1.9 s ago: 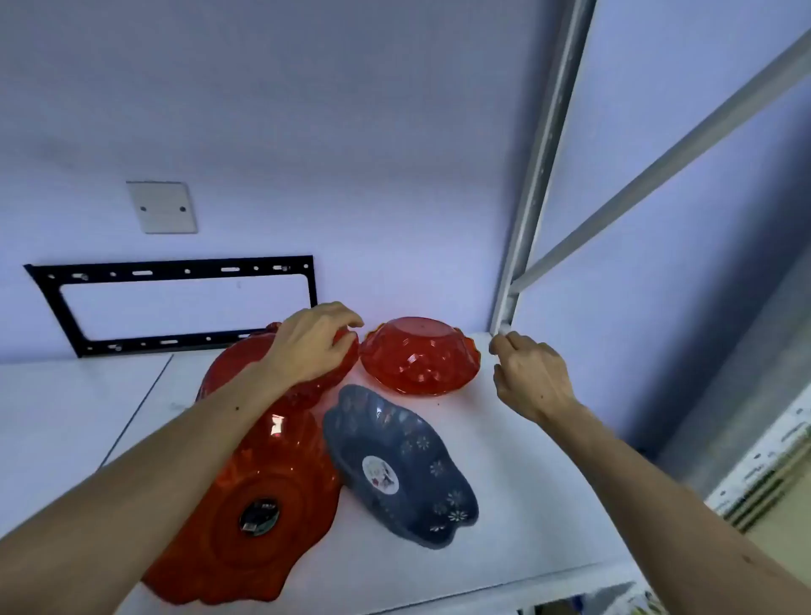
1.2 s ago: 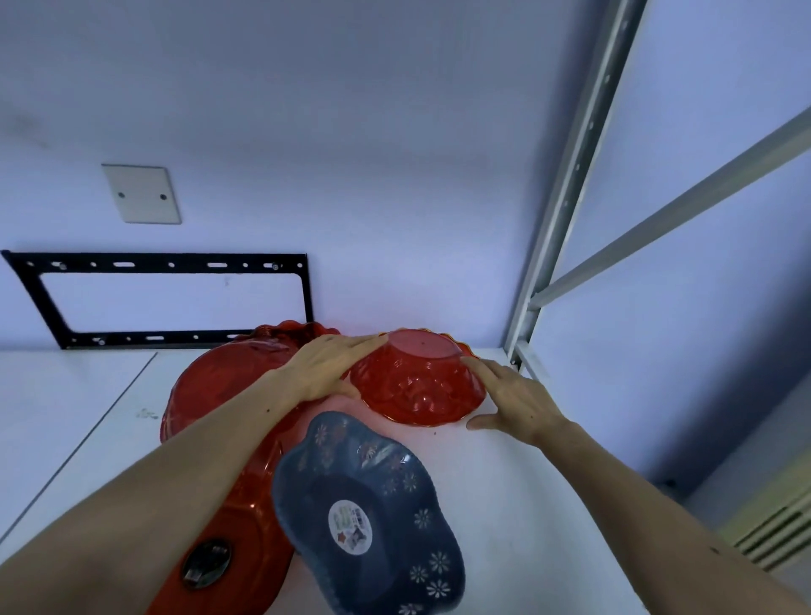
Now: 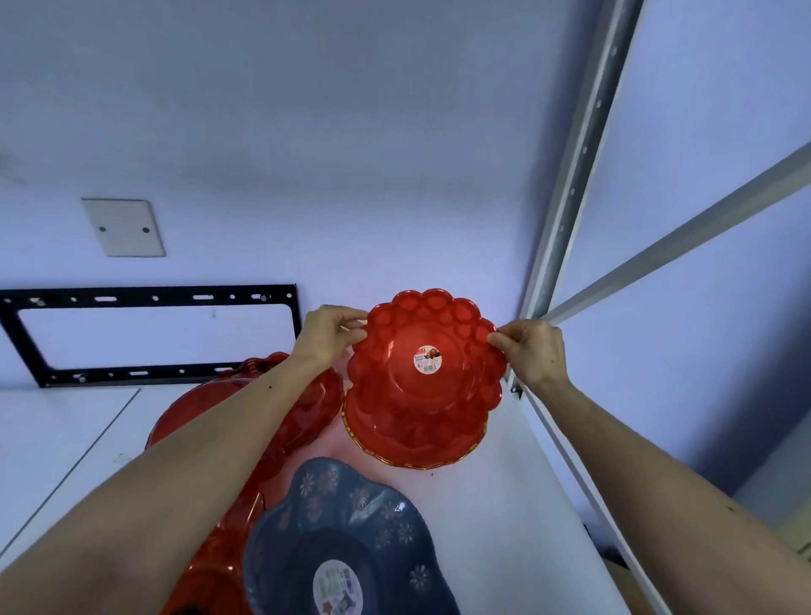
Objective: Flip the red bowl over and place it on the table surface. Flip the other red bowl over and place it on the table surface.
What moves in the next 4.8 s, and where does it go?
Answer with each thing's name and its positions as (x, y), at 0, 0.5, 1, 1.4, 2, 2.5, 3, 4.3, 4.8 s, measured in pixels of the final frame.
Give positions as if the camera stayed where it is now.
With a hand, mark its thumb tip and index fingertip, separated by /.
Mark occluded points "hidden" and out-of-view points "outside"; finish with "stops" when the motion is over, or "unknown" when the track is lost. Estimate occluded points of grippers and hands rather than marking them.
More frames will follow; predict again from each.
red scalloped plastic bowl: (426, 364) (417, 397) (414, 404) stops
translucent red scalloped bowl: (209, 424) (209, 424) (209, 424) (209, 424) (210, 442) (188, 403) (196, 344) (258, 396) (259, 403)
left hand: (360, 338)/(368, 318) (352, 382)/(356, 373) (314, 372)/(317, 353) (188, 401)/(199, 359) (155, 456)/(177, 418) (123, 382)/(137, 356) (138, 336)/(150, 306) (191, 424)/(216, 368) (206, 411)/(214, 367)
right hand: (490, 334)/(491, 341) (489, 384)/(481, 384) (449, 353)/(446, 340) (317, 380)/(323, 357) (279, 406)/(290, 407) (254, 360)/(249, 358) (281, 302)/(273, 324) (320, 385)/(323, 384) (331, 391)/(327, 390)

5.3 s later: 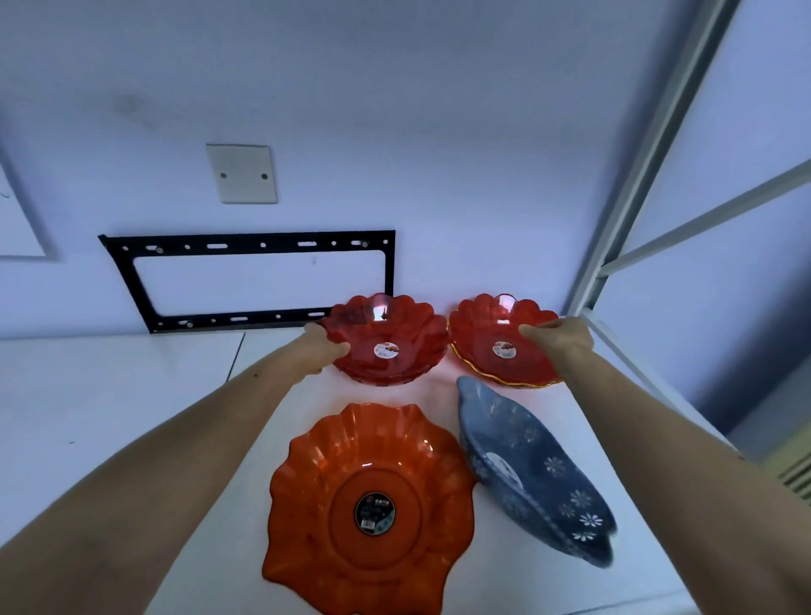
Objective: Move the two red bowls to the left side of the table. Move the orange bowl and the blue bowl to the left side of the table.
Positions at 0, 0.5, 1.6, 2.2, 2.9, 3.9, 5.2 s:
red scalloped plastic bowl: (504, 339) (507, 340) (459, 297) (214, 311) (28, 343) (2, 364) outside
red gold-rimmed dish: (504, 351) (507, 352) (457, 312) (208, 330) (20, 361) outside (4, 380)
translucent red scalloped bowl: (384, 337) (382, 338) (301, 316) outside outside outside outside
red scalloped dish with sticker: (385, 351) (385, 351) (309, 331) outside outside outside outside
left hand: (351, 345)/(325, 333) (348, 366)/(347, 363) (257, 349)/(253, 339) outside outside outside (118, 421)/(149, 370)
right hand: (517, 326)/(528, 332) (531, 362)/(547, 370) (509, 333)/(510, 327) (261, 352)/(261, 342) (50, 377)/(50, 358) (18, 397)/outside (275, 473)/(318, 452)

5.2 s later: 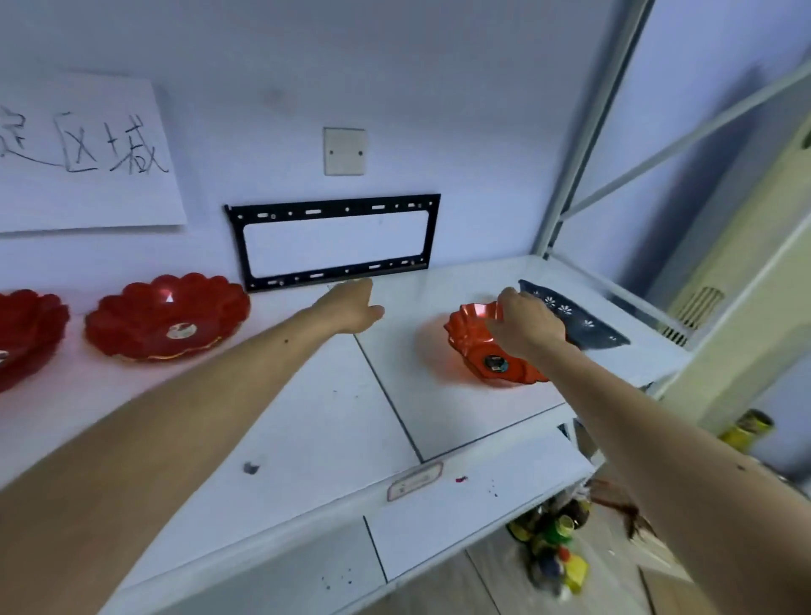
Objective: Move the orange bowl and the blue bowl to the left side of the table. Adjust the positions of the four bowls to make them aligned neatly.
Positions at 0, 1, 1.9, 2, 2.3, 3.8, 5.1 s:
orange wavy-edged bowl: (492, 346) (492, 346) (484, 344) (480, 344) (455, 344) outside outside
blue flower-patterned bowl: (577, 317) (594, 318) (590, 313) (587, 313) (562, 304) (177, 420) (182, 458)
left hand: (383, 305)/(366, 282) (471, 342)/(423, 321) (467, 364)/(451, 364) (462, 364)/(446, 364) (434, 373)/(418, 373) outside outside
right hand: (496, 310)/(505, 301) (609, 324)/(631, 340) (617, 340)/(600, 332) (615, 338)/(599, 331) (597, 331)/(583, 325) (272, 429)/(259, 426) (220, 361)/(254, 344)

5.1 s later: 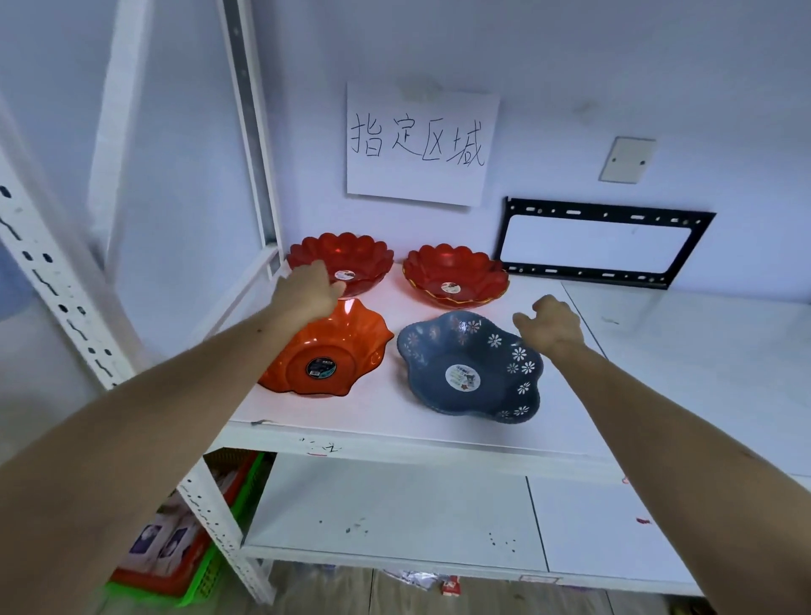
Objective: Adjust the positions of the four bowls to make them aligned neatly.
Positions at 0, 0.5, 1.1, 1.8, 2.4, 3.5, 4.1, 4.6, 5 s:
left hand: (339, 279)/(321, 276) (409, 265)/(400, 270) (421, 280)/(411, 284) (424, 278)/(412, 284) (376, 247)/(365, 254) (294, 269)/(291, 266) (301, 271)/(282, 280) (270, 339)/(247, 337) (266, 334)/(249, 326)
right hand: (520, 314)/(538, 310) (503, 282)/(525, 273) (499, 290)/(501, 292) (502, 285)/(503, 288) (453, 251)/(463, 255) (380, 275)/(370, 282) (381, 278)/(388, 297) (369, 318)/(386, 322) (377, 315)/(387, 321)

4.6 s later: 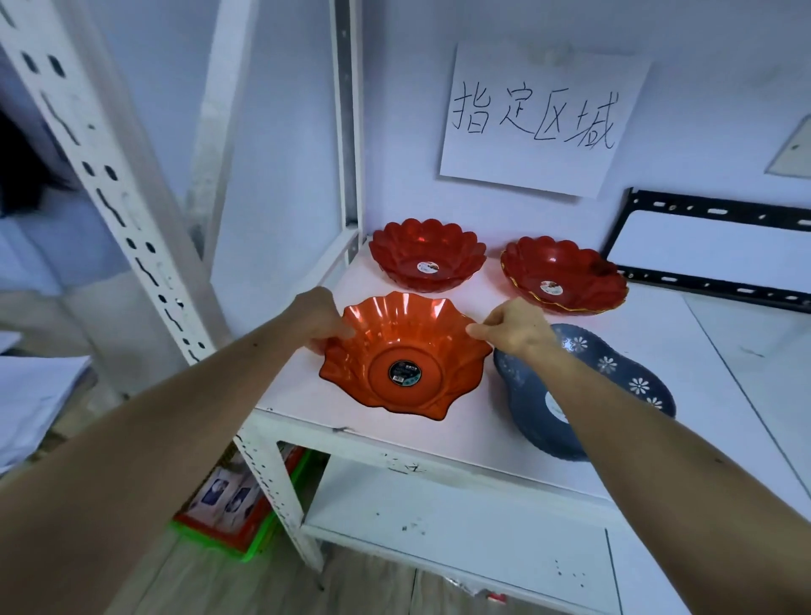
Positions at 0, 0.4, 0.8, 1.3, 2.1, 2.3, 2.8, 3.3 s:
orange wavy-edged bowl: (405, 355) (408, 345) (409, 338) (420, 342) stops
left hand: (356, 336)/(333, 333) (352, 330)/(334, 318) (351, 325)/(338, 316) (456, 305)/(445, 284) (547, 442)/(530, 384) (552, 438)/(536, 380) (552, 433)/(529, 376) (555, 416)/(537, 368)
right hand: (465, 324)/(480, 329) (473, 321)/(482, 329) (471, 313)/(482, 321) (582, 339)/(588, 348) (664, 404)/(670, 412) (664, 394)/(672, 403) (662, 389)/(660, 396) (659, 378)/(668, 398)

